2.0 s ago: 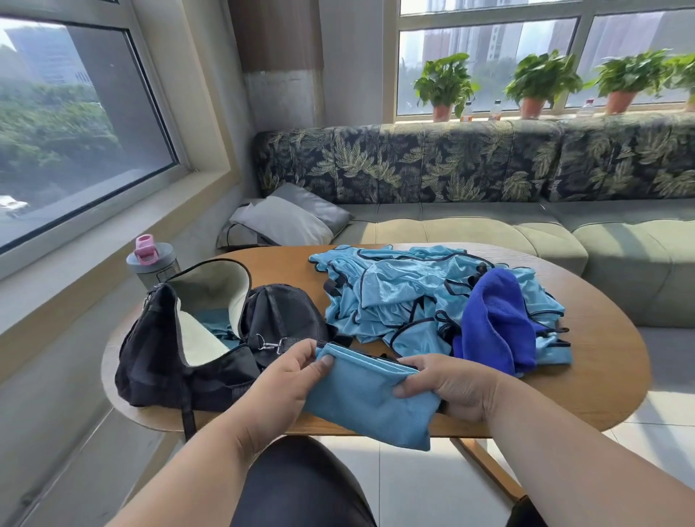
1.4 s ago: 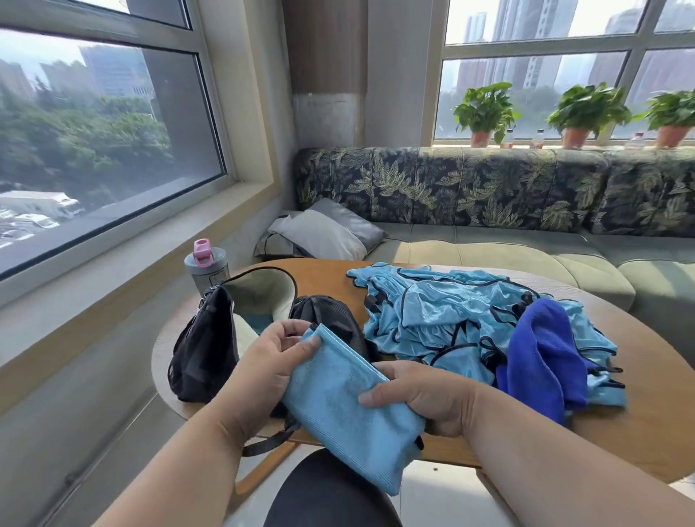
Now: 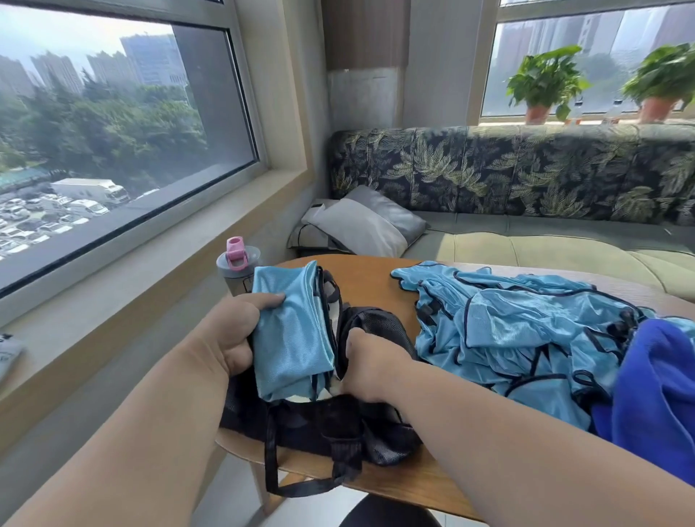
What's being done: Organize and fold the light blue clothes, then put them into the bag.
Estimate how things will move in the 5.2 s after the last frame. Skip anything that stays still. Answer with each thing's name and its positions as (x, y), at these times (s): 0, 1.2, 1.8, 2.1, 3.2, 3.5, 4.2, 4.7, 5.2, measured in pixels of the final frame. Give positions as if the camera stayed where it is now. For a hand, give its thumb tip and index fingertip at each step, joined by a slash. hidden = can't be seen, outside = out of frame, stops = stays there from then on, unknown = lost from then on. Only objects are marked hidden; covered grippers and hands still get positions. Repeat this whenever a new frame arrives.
folded light blue vest: (293, 335) (350, 327) (374, 342) (384, 348) (378, 356) (368, 357) (339, 357) stops
black duffel bag: (317, 407) (329, 384) (357, 380) (355, 386) (355, 395) (347, 390) (346, 385) (314, 383) (314, 383)
left hand: (290, 299)/(299, 306) (336, 328)/(346, 321) (386, 352)/(382, 346) (363, 378)/(363, 371) (349, 390)/(346, 389) (340, 347)/(311, 343) (307, 319)/(310, 318) (474, 356)/(477, 352) (535, 428)/(507, 398)
right hand: (346, 380)/(355, 359) (409, 356)/(390, 339) (416, 343)/(400, 316) (418, 356)/(396, 318) (427, 366)/(412, 331) (428, 365)/(413, 332) (422, 339)/(408, 317) (545, 407)/(536, 395) (589, 450)/(591, 407)

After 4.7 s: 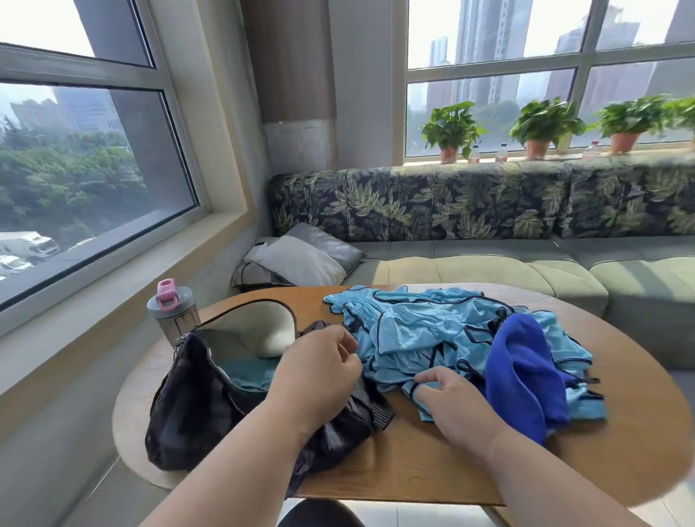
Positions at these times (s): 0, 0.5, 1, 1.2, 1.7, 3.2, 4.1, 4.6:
light blue vest with black trim: (434, 382) (434, 382) (445, 381) (431, 363) (398, 376) (448, 462) (410, 482) (457, 511)
left hand: (352, 352)/(355, 349) (424, 411)/(407, 391) (393, 345)/(401, 350) (355, 313)/(372, 309) (318, 277)/(353, 277) (308, 351)/(327, 347) (231, 308)/(240, 310) (326, 405)/(337, 362)
right hand: (420, 389)/(414, 380) (464, 420)/(469, 388) (479, 410)/(482, 398) (482, 410)/(493, 393) (453, 387)/(477, 360) (539, 343)/(512, 324) (514, 364)/(507, 352) (516, 361)/(501, 310)

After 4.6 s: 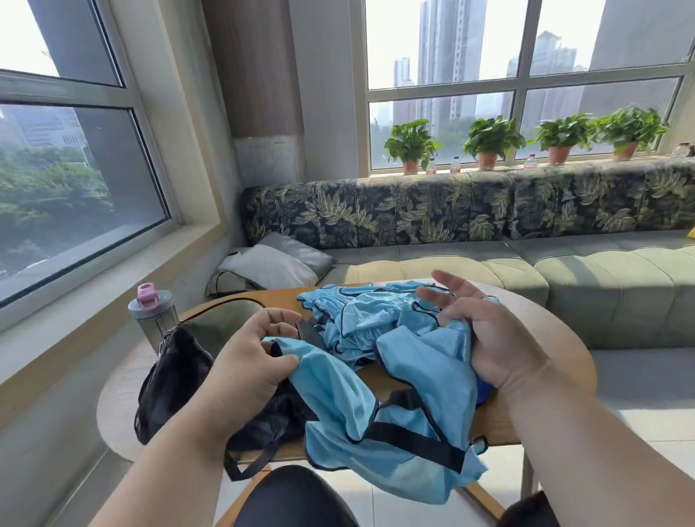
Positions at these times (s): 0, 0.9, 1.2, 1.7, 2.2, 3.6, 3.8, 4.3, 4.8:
light blue vest with black trim: (393, 418) (364, 444) (364, 424) (402, 419) (407, 445) (401, 438) (414, 443) (392, 441) (380, 440)
left hand: (298, 361)/(304, 324) (307, 322)/(304, 294) (286, 336)/(287, 305) (302, 399)/(305, 364) (378, 384)/(377, 373) (351, 392)/(358, 376) (391, 421)/(391, 385) (380, 404)/(374, 408) (372, 354)/(388, 355)
right hand: (441, 318)/(429, 280) (357, 378)/(361, 381) (387, 334)/(385, 352) (430, 269)/(426, 288) (368, 314)/(369, 323) (400, 318)/(399, 324) (378, 326)/(383, 328) (407, 327)/(375, 320) (414, 333)/(381, 300)

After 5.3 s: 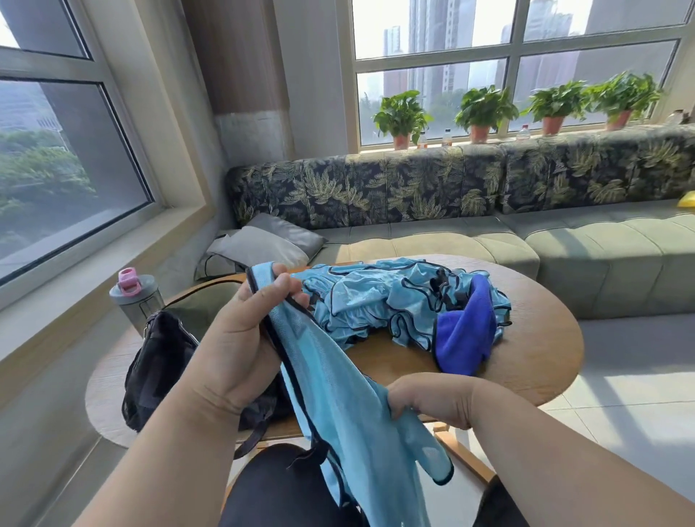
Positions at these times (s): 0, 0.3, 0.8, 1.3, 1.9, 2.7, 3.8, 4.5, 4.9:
light blue vest with black trim: (353, 418) (340, 431) (331, 429) (382, 409) (386, 410) (379, 414) stops
left hand: (301, 280)/(288, 271) (259, 297)/(253, 292) (233, 315)/(235, 331) (266, 302)/(287, 303) (272, 305)/(287, 309) (328, 310)/(349, 318) (325, 330)/(312, 340) (321, 318)/(333, 324) (316, 321)/(339, 331)
right hand: (392, 420)/(375, 429) (435, 413)/(443, 413) (406, 352)/(431, 363) (451, 280)/(442, 273) (448, 278)/(430, 262) (355, 320)/(364, 328) (374, 313)/(369, 311) (371, 310)/(363, 318) (364, 318)/(357, 317)

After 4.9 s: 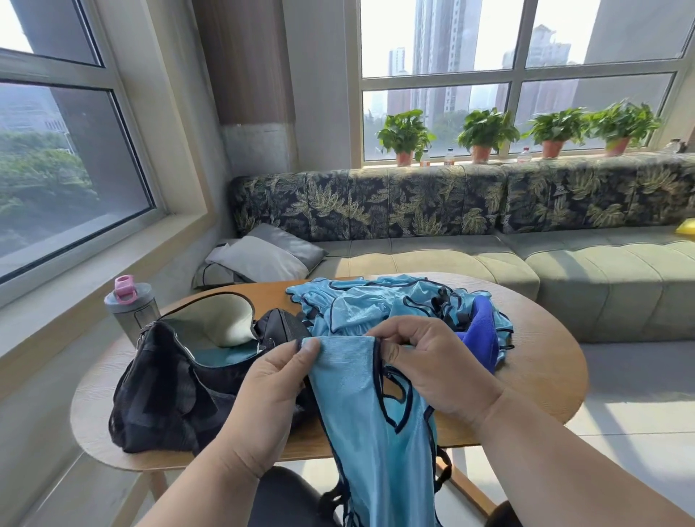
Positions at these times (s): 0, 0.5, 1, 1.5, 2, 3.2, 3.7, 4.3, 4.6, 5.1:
light blue vest with black trim: (382, 440) (375, 438) (379, 443) (387, 447) (378, 451) (386, 461) (358, 452) (367, 443) (384, 427) (396, 428)
left hand: (317, 342)/(341, 353) (322, 350)/(318, 351) (319, 346)/(305, 361) (328, 358)/(332, 365) (326, 359)/(320, 366) (385, 376)/(374, 408) (345, 354)/(357, 363) (309, 358)/(322, 335) (351, 321)/(343, 303) (385, 355)/(377, 311)
right hand: (368, 341)/(361, 339) (378, 333)/(371, 343) (377, 333)/(374, 353) (371, 334)/(371, 356) (411, 357)/(384, 337) (417, 339)/(378, 321) (364, 376)/(363, 366) (394, 332)/(411, 348) (392, 316)/(409, 327) (403, 315)/(378, 321)

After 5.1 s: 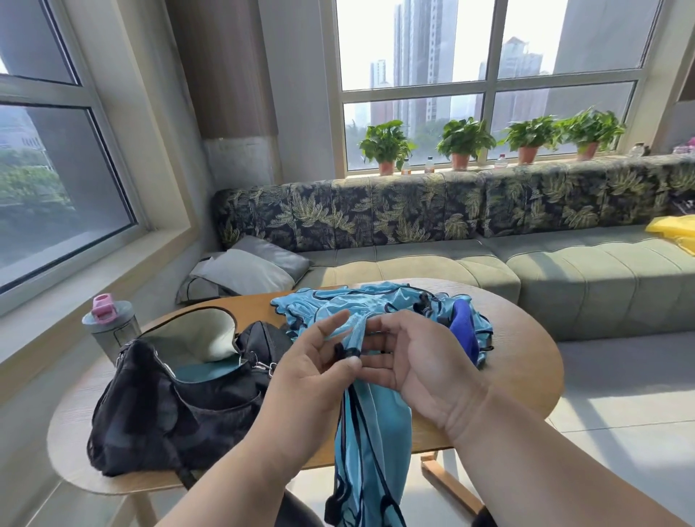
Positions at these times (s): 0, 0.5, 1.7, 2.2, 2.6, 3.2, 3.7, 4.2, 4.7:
light blue vest with black trim: (371, 432) (362, 432) (372, 436) (377, 435) (359, 441) (359, 440) (333, 429) (333, 410) (348, 426)
left hand: (359, 362)/(351, 319) (326, 349)/(328, 320) (338, 383)/(318, 344) (330, 369)/(330, 349) (319, 354)/(312, 374) (324, 363)/(334, 350) (287, 346)/(303, 331) (243, 326)/(251, 318) (261, 351)/(310, 362)
right hand: (376, 322)/(351, 329) (378, 343)/(372, 339) (365, 345)/(356, 341) (371, 343)/(365, 338) (363, 350)/(352, 345) (355, 350)/(354, 347) (360, 392)/(366, 415) (361, 370)/(363, 369) (357, 354)/(356, 329)

